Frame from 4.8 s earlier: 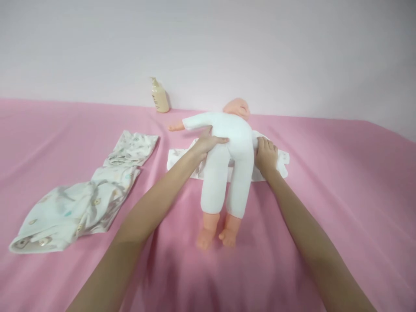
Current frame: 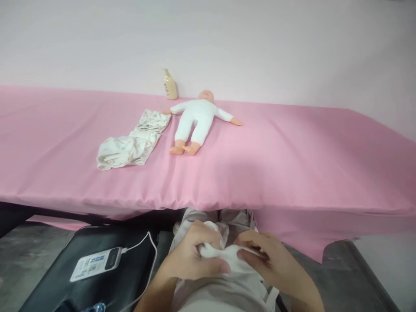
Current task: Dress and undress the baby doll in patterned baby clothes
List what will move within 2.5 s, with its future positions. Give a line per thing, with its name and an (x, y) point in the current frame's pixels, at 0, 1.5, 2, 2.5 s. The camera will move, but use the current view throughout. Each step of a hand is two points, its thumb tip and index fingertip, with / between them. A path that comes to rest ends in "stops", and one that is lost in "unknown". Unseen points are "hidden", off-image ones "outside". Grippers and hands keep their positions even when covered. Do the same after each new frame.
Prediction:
white baby shirt with small print: (229, 258) (236, 229) (234, 228) (232, 239)
right hand: (241, 252)/(238, 253) (267, 238)/(250, 233) (253, 230)/(243, 222) (270, 233)/(276, 240)

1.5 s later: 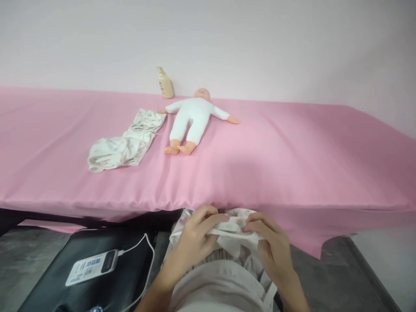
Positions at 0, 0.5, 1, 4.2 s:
white baby shirt with small print: (231, 231) (228, 230) (226, 242) (251, 284)
left hand: (211, 228)/(231, 221) (207, 218)/(221, 215) (193, 230)/(181, 230) (203, 268)/(198, 269)
right hand: (264, 239)/(246, 234) (248, 231)/(238, 223) (265, 234)/(272, 242) (291, 308)/(279, 286)

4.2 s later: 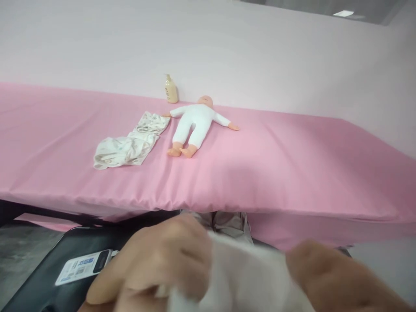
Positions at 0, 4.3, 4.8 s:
white baby shirt with small print: (244, 277) (138, 88) (146, 122)
left hand: (199, 261)/(195, 264) (104, 88)/(138, 93) (147, 119)/(145, 131)
right hand: (278, 297)/(269, 281) (211, 163)/(206, 164) (226, 149)/(223, 149)

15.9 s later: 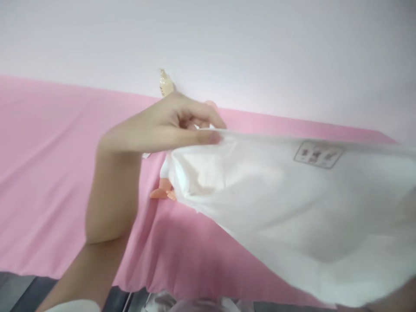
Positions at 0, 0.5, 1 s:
baby shirt with colorful print: (299, 208) (251, 189) (239, 185)

